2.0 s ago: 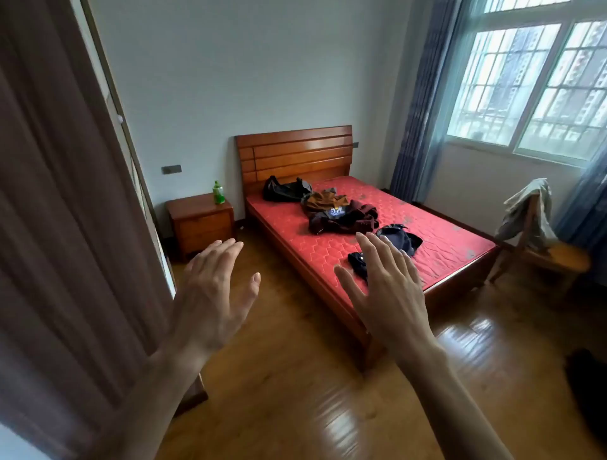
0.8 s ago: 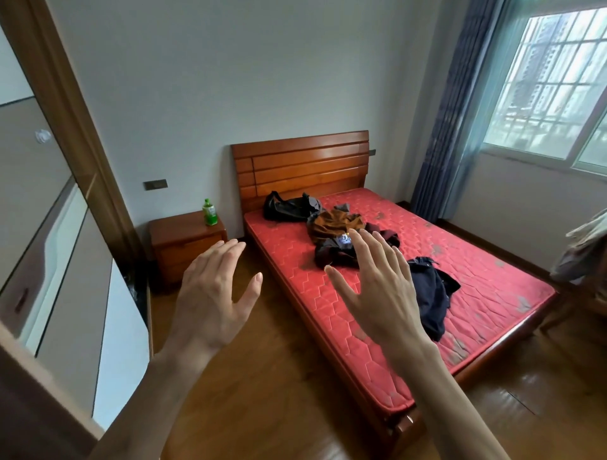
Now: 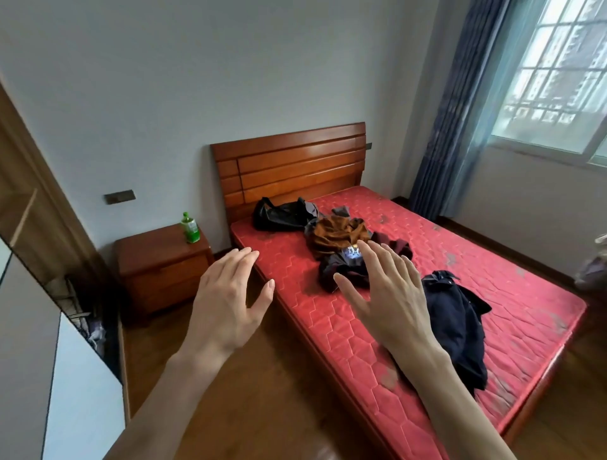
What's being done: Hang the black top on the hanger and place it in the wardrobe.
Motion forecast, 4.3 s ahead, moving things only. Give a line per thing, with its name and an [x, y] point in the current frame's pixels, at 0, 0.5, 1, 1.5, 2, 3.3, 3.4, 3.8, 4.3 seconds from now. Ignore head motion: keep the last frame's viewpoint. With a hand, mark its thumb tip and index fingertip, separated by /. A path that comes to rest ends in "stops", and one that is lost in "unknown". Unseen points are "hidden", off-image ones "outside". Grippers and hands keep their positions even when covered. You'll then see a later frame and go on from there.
maroon jacket with black lining: [353, 263] [353, 263] [353, 263] [353, 263] [353, 263] [353, 263] [353, 263] [353, 263] [370, 258]
left hand: [271, 279]/[256, 253] [286, 214]/[275, 201] [297, 184]/[290, 174] [298, 167]/[294, 162] [314, 168]/[314, 163] [349, 249]/[351, 246] [349, 252]/[351, 250] [352, 253]/[354, 252] [356, 247]/[367, 248]
right hand: [341, 274]/[362, 242] [326, 215]/[343, 200] [331, 185]/[346, 174] [322, 172]/[339, 160] [330, 167]/[348, 160] [357, 252]/[369, 251] [358, 258]/[370, 257] [356, 264]/[360, 278] [358, 251]/[358, 252]

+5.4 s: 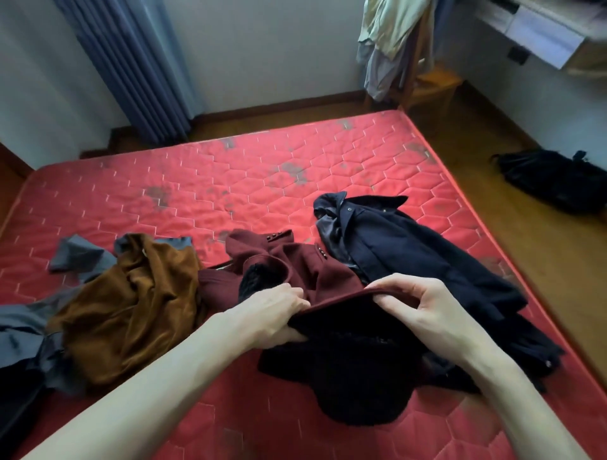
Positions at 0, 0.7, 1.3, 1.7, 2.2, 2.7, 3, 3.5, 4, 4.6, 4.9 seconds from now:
maroon jacket with black lining: [327, 322] [353, 279] [266, 428] [216, 454] [275, 416] outside outside outside hidden hidden hidden
left hand: [308, 337]/[302, 320] [258, 155]/[257, 139] [262, 204]/[255, 167] [126, 261]/[25, 93] [225, 324]/[221, 278] [211, 294]/[133, 261] [97, 297]/outside unknown
right hand: [377, 299]/[366, 295] outside [363, 247]/[325, 177] [255, 206]/[231, 169] [293, 167]/[223, 99] [423, 119]/[363, 91] unknown

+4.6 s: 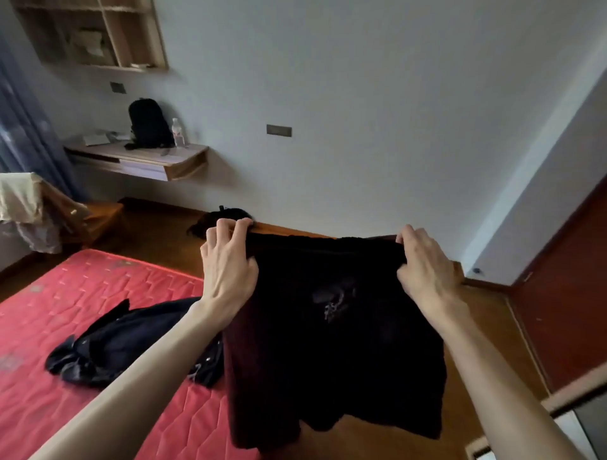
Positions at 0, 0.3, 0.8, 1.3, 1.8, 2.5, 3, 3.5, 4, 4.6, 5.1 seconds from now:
maroon jacket with black lining: [332, 327] [416, 307] [543, 336] [581, 331] [606, 329] outside outside outside outside outside outside
white and taupe sliding wardrobe door: [569, 438] [569, 438] [569, 438] [569, 438] [569, 438] [569, 438] [569, 438] [569, 438] [569, 438] outside hidden
left hand: [244, 262]/[248, 226] [352, 243]/[363, 219] [448, 251]/[459, 241] [536, 257]/[523, 254] [603, 255]/outside outside outside outside outside outside outside
right hand: [417, 264]/[404, 246] [520, 267]/[527, 257] outside outside outside outside outside outside outside outside outside

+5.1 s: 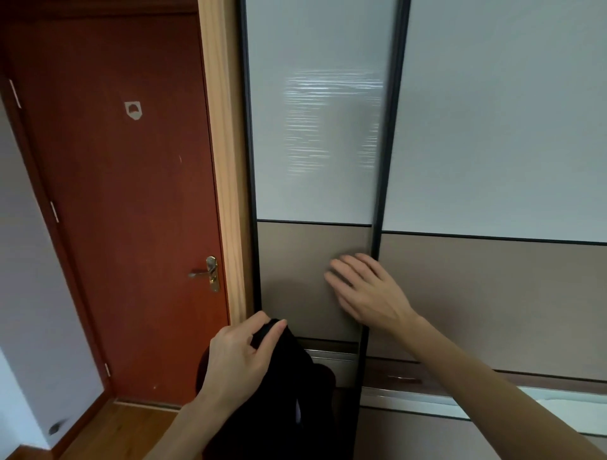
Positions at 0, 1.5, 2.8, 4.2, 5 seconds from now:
maroon jacket with black lining: [275, 403] [310, 407] [380, 396] [367, 280] [374, 194]
white and taupe sliding wardrobe door: [315, 251] [422, 265] [508, 260] [569, 182] [569, 182]
left hand: [282, 322]/[273, 341] [305, 317]/[298, 336] [376, 316]/[364, 327] [367, 227]/[361, 243] [347, 139]/[348, 146]
right hand: [340, 287]/[332, 270] [320, 286]/[316, 266] [453, 299]/[452, 279] [393, 274]/[391, 268] [408, 173]/[422, 177]

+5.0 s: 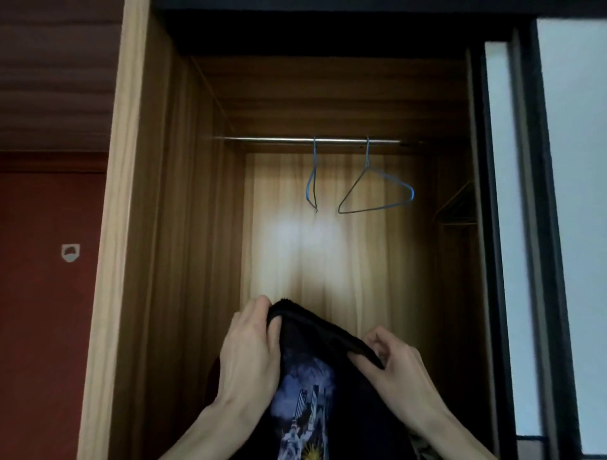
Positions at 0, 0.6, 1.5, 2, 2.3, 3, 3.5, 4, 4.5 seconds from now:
maroon jacket with black lining: [308, 389] [279, 347] [267, 314] [247, 388] outside outside outside outside outside
blue wire hanger: [312, 185] [312, 185] [321, 170] [332, 299] [364, 361] outside outside outside outside
left hand: [272, 315]/[272, 326] [284, 236]/[267, 251] [267, 237]/[255, 251] [260, 262]/[244, 279] [249, 310]/[232, 324] [250, 362]/[240, 373] [289, 412]/[282, 412] [303, 432]/[283, 445] [310, 452]/outside
right hand: [349, 354]/[366, 360] [321, 221]/[327, 241] [324, 175]/[318, 180] [333, 264]/[330, 282] [360, 310]/[372, 354] [353, 401]/[377, 452] [313, 401]/[320, 450] [325, 424]/outside outside

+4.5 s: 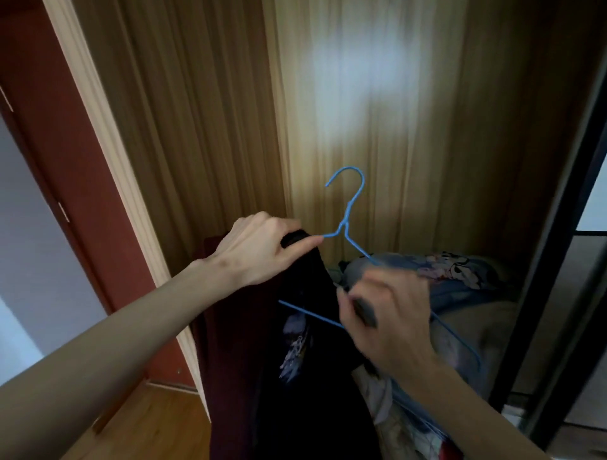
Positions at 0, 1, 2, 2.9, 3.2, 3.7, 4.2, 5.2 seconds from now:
maroon jacket with black lining: [285, 356] [253, 418] outside outside outside outside outside [383, 184]
blue wire hanger: [341, 270] [255, 320] [97, 363] [144, 373] [157, 362] [165, 392] [201, 383] outside
left hand: [323, 238]/[286, 247] [213, 287]/[179, 304] [47, 332]/[8, 351] [92, 332]/[45, 368] [118, 338]/[80, 351] [165, 333]/[140, 363] [185, 314]/[195, 330] outside/[251, 40]
right hand: [340, 288]/[354, 284] [327, 308]/[323, 307] [302, 295]/[314, 287] [308, 379]/[320, 327] [317, 345]/[315, 322] [324, 369]/[322, 346] [306, 398]/[320, 354] outside

